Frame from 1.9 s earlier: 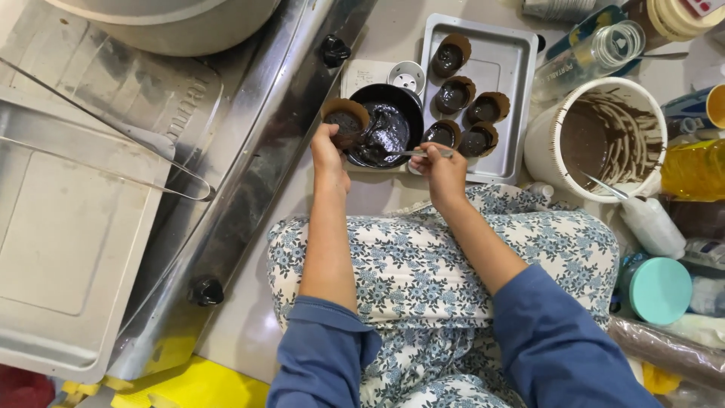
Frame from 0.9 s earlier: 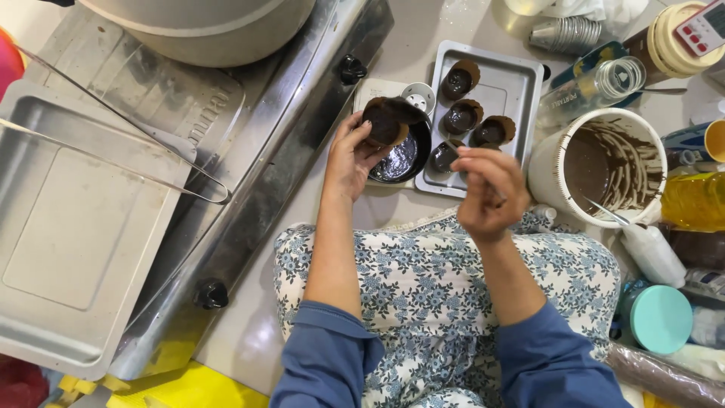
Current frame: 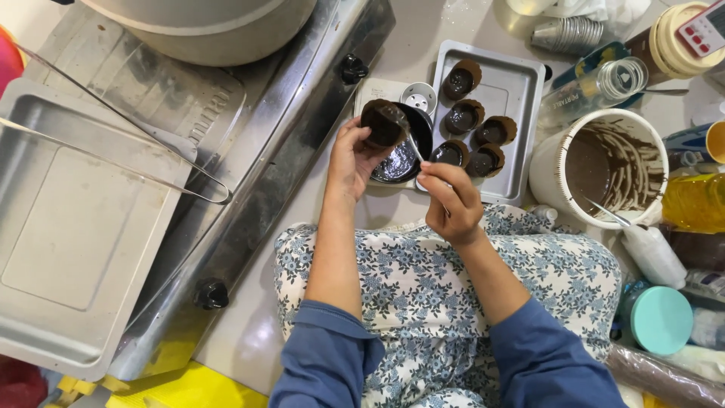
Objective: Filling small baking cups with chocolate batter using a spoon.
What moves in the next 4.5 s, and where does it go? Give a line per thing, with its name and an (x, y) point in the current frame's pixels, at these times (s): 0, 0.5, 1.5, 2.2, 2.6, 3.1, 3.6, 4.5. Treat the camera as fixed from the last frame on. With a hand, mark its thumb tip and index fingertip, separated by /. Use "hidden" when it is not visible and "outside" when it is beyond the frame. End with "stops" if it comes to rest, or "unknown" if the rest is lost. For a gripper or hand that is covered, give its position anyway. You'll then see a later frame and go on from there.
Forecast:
brown paper baking cup: (383, 124) (385, 124) (384, 126) (381, 127) (380, 126) (381, 126) (354, 124) (351, 123)
metal spoon: (413, 146) (407, 151) (413, 148) (414, 144) (419, 142) (456, 129) (430, 146) (418, 160)
left hand: (366, 125)/(361, 115) (368, 126)/(360, 117) (370, 127)/(358, 120) (369, 123)/(352, 124) (367, 124)/(352, 124) (368, 126)/(356, 117) (342, 126)/(340, 129) (342, 120)/(336, 124)
right hand: (437, 176)/(418, 175) (430, 177)/(410, 179) (437, 175)/(417, 177) (438, 170)/(421, 171) (444, 171)/(430, 170) (497, 138)/(489, 134) (462, 142)/(453, 148) (454, 153)/(445, 152)

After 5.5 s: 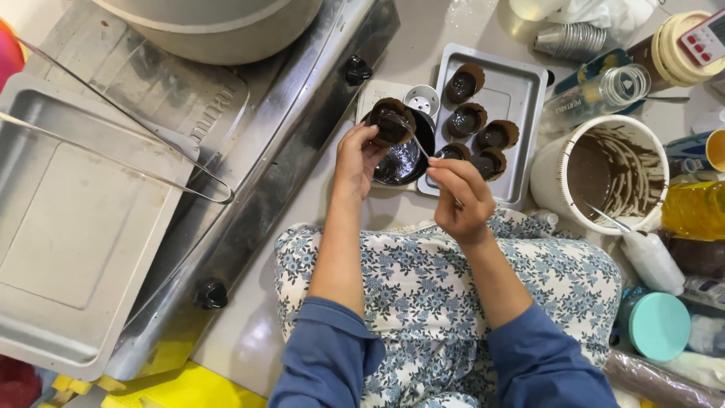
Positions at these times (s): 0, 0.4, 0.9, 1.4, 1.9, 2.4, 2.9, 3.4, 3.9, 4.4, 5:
metal spoon: (419, 145) (420, 146) (416, 148) (414, 150) (415, 154) (419, 156) (418, 153) (416, 150) (418, 150) (422, 151) (457, 130)
right hand: (440, 172)/(428, 170) (440, 172)/(423, 171) (439, 174)/(416, 175) (439, 175)/(417, 176) (439, 176)/(419, 179) (440, 181)/(427, 179) (441, 179)/(427, 176) (436, 175)/(423, 173) (436, 174)/(423, 170) (444, 179)/(431, 177) (501, 136)/(496, 130)

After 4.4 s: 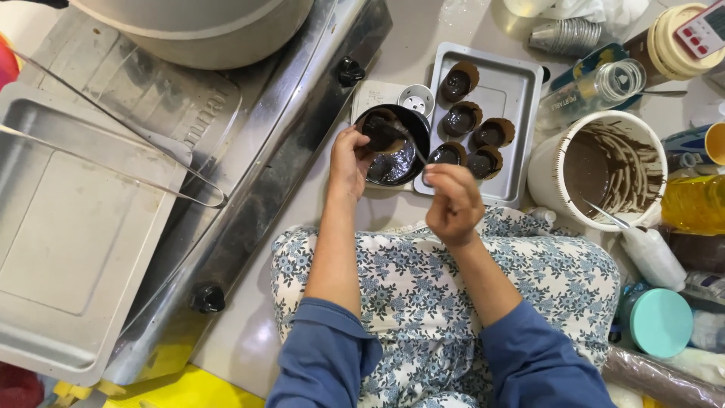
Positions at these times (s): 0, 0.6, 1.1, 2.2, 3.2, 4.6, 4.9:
brown paper baking cup: (383, 131) (378, 127) (361, 124) (363, 122) (391, 122) (388, 142) (389, 143)
metal spoon: (417, 151) (452, 129) (425, 148) (457, 133) (416, 146) (422, 163) (423, 163)
left hand: (367, 138)/(365, 122) (365, 133)/(361, 128) (346, 125)/(342, 127) (354, 124)/(344, 120) (376, 124)/(370, 111) (371, 127)/(370, 118) (373, 128)/(373, 118)
right hand: (439, 178)/(425, 176) (496, 134)/(491, 129) (444, 144)/(439, 146) (505, 138)/(496, 132) (434, 172)/(422, 168) (445, 173)/(431, 168) (448, 171)/(436, 168)

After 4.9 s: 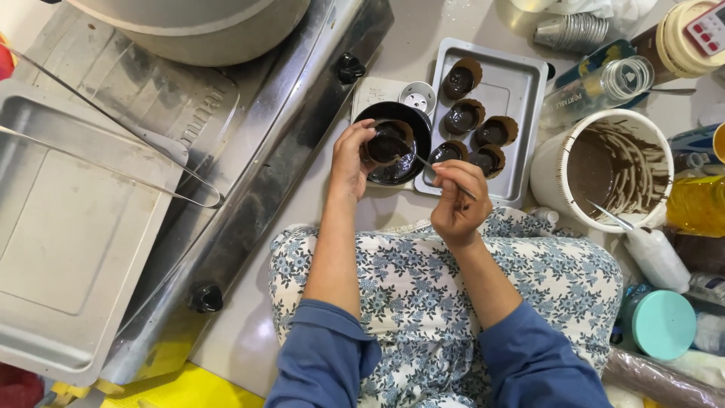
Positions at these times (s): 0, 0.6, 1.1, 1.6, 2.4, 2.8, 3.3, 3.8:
brown paper baking cup: (390, 142) (386, 142) (379, 143) (383, 141) (420, 148) (421, 149) (427, 146) (518, 87)
metal spoon: (424, 162) (432, 158) (452, 138) (438, 139) (390, 193) stops
left hand: (374, 127)/(373, 117) (370, 126)/(371, 118) (364, 126)/(364, 129) (367, 128)/(366, 121) (402, 150)/(394, 132) (396, 155)/(395, 135) (396, 137)/(414, 139) (395, 138)/(398, 134)
right hand: (448, 171)/(436, 168) (457, 177)/(446, 170) (495, 149)/(487, 143) (495, 141)/(476, 141) (414, 170)/(435, 121) (416, 167)/(433, 125) (407, 170)/(436, 122) (497, 100)/(536, 81)

